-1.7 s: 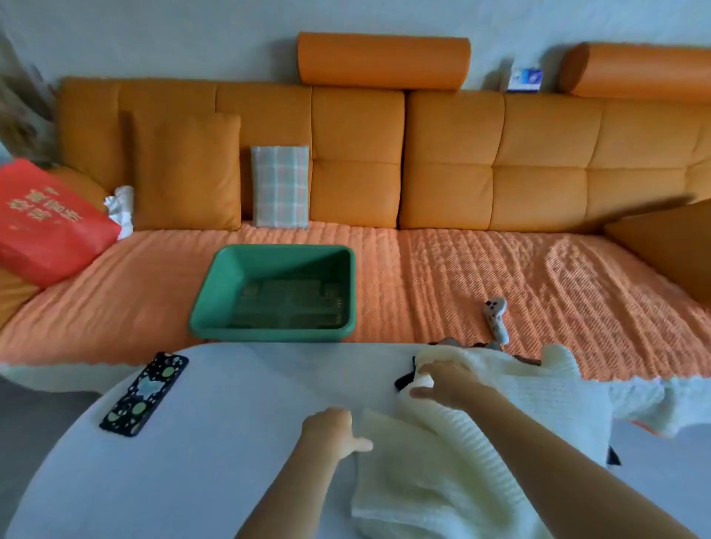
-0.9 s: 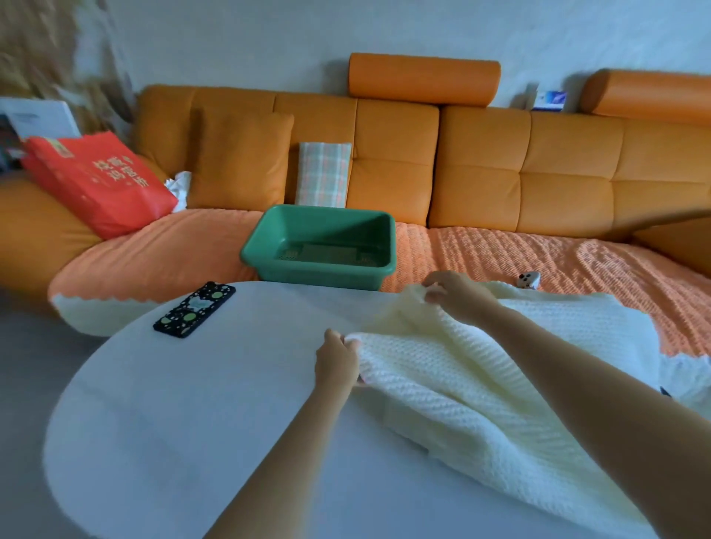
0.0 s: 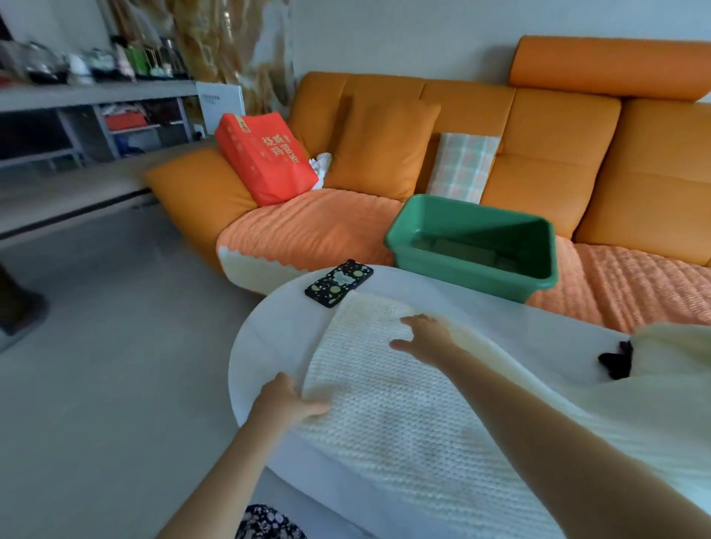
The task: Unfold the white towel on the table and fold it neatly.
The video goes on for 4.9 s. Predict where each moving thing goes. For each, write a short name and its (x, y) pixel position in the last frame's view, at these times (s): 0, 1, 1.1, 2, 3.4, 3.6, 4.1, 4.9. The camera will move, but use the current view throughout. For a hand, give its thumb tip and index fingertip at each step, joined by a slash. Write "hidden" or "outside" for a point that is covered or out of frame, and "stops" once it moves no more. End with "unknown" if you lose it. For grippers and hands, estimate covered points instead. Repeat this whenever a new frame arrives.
white knitted towel: (511, 428) (434, 416) (417, 406) (440, 393) (514, 467) (509, 454) (542, 470) (523, 451)
left hand: (336, 405)/(306, 401) (261, 386)/(254, 392) (251, 370)/(248, 378) (326, 392)/(308, 361) outside (667, 527)/(660, 515) outside/(675, 425) (601, 413)/(598, 423)
right hand: (390, 341)/(400, 317) (365, 322)/(384, 297) (363, 313)/(379, 296) (369, 367)/(384, 327) outside outside outside outside

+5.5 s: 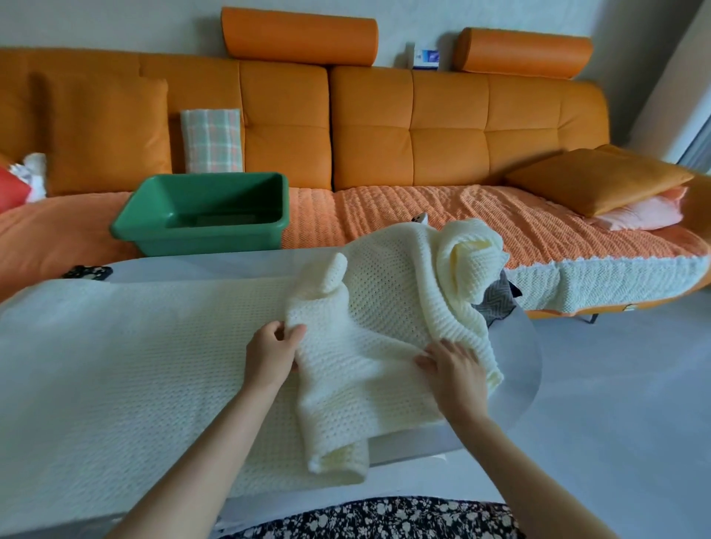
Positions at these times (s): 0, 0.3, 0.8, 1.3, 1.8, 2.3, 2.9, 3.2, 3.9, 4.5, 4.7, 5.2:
white knitted towel: (250, 367) (273, 369) (280, 368) (305, 363) (310, 365) (315, 367) (311, 363) (312, 359) (263, 371) (236, 384) (225, 381) (198, 393)
left hand: (309, 324)/(300, 337) (349, 338)/(323, 328) (341, 309)/(310, 292) (352, 286)/(346, 280) (373, 323)/(367, 299) (379, 337)/(376, 318) (428, 280)/(411, 271) (390, 277)/(385, 288) (328, 298)/(318, 288) (209, 331)/(215, 341) (184, 358)/(188, 349) (294, 458)/(290, 395)
right hand: (421, 365)/(429, 367) (477, 388)/(483, 391) (374, 291)/(403, 257) (493, 232)/(484, 220) (459, 286)/(458, 279) (505, 282)/(514, 283) (413, 344)/(406, 316) (503, 299)/(530, 303) (339, 309)/(325, 295) (278, 433)/(278, 420) (267, 457)/(270, 414) (344, 392)/(345, 347)

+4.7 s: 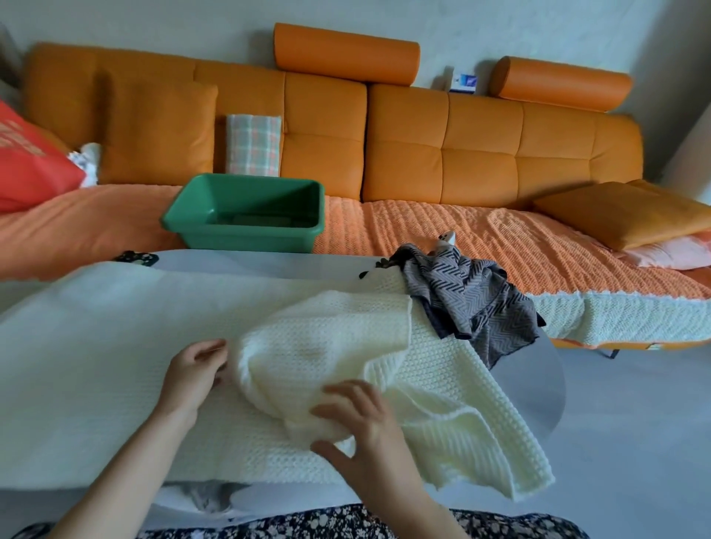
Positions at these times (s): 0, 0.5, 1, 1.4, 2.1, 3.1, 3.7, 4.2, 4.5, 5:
white knitted towel: (267, 372) (247, 380) (231, 386) (232, 376) (174, 369) (136, 365) (119, 361) (124, 359) (127, 356) (154, 350)
left hand: (228, 347)/(230, 339) (339, 449)/(329, 392) (152, 359)/(164, 364) (59, 408)/(70, 417) outside outside outside outside outside (19, 336)/(52, 316)
right hand: (306, 446)/(309, 407) (377, 395)/(380, 353) (333, 354)/(328, 314) (264, 364)/(285, 333) (145, 233)/(140, 229) (140, 253)/(145, 244) (107, 258)/(124, 257) (96, 261)/(113, 254) (103, 257)/(118, 247) (197, 276)/(207, 271)

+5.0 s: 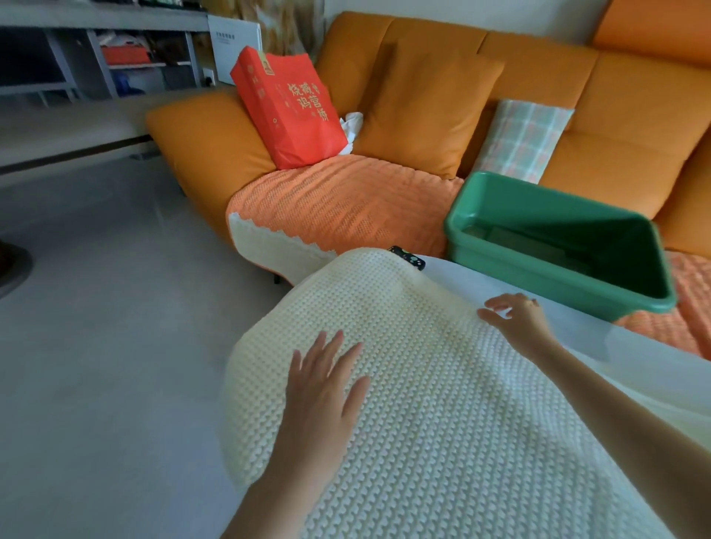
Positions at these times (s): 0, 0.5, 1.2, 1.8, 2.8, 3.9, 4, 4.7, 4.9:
white knitted towel: (439, 411) (468, 410) (521, 471) (520, 466) outside outside outside (564, 534) (540, 521)
left hand: (366, 379)/(363, 333) (395, 410)/(380, 379) (520, 475)/(476, 448) (545, 513)/(507, 466) outside outside outside outside/(545, 522) outside
right hand: (478, 312)/(485, 307) (515, 277)/(520, 277) (649, 405)/(653, 397) (665, 379)/(667, 367) outside outside outside outside outside

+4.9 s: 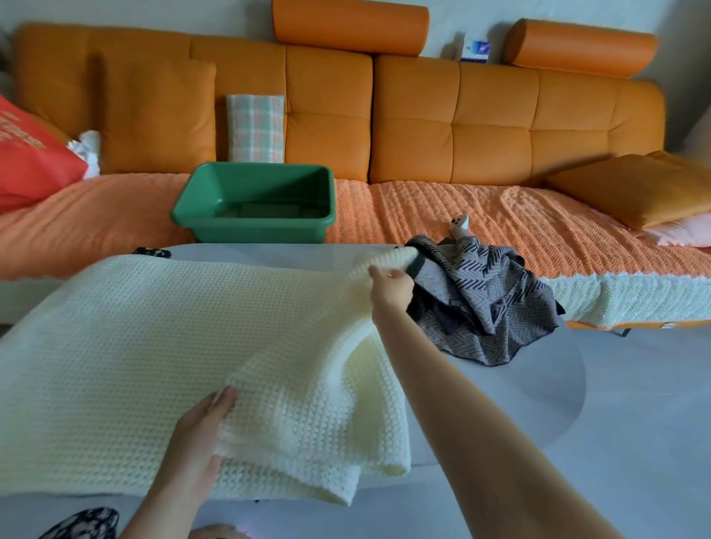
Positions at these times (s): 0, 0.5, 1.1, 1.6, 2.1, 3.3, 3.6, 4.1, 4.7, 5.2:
white knitted towel: (217, 372) (199, 369) (227, 374) (230, 372) (260, 363) (319, 353) (324, 343) (333, 350) (333, 365) (342, 379)
left hand: (234, 391)/(246, 383) (217, 389)/(221, 382) (300, 387)/(302, 383) (319, 385)/(319, 385) (450, 364)/(450, 351) (338, 290)/(338, 269) (339, 264)/(334, 261) (359, 276)/(357, 258) (413, 361)/(406, 330) (482, 476)/(457, 411)
right hand: (372, 267)/(384, 274) (337, 338)/(367, 317) (456, 344)/(449, 348) (330, 275)/(367, 257) (490, 256)/(481, 261) (430, 248)/(433, 244) (438, 245)/(440, 240) (460, 256)/(482, 238) (526, 340)/(538, 361) (567, 423)/(540, 407)

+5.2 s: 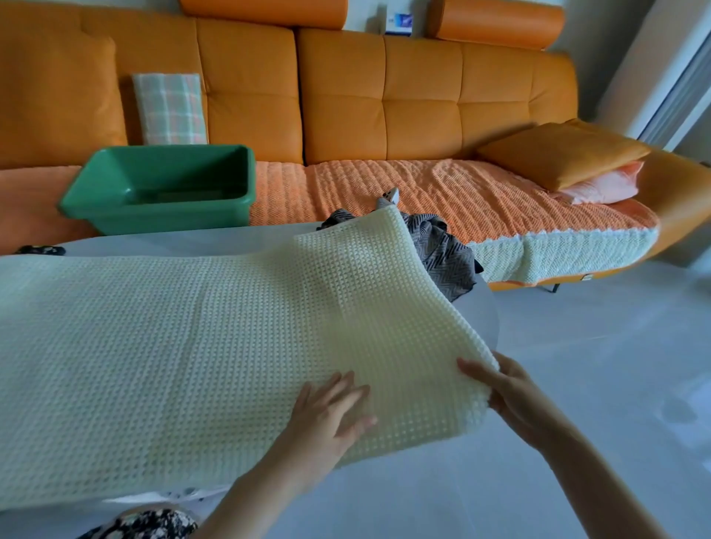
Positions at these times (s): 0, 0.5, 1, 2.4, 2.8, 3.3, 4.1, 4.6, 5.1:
white knitted towel: (239, 356) (213, 365) (215, 361) (195, 365) (187, 366) (178, 366) (177, 366) (172, 371) (188, 366)
left hand: (372, 427)/(369, 372) (401, 416)/(389, 380) (343, 343)/(345, 345) (322, 491)/(325, 413) (303, 452)/(310, 421) (296, 411)/(292, 388) (289, 364)/(285, 359) (297, 459)/(305, 417) (278, 448)/(298, 415)
right hand: (460, 367)/(446, 357) (426, 386)/(432, 355) (377, 381)/(410, 354) (470, 378)/(474, 387) (428, 390)/(447, 369) (356, 403)/(358, 389) (292, 448)/(279, 452) (310, 430)/(307, 428) (464, 419)/(483, 409)

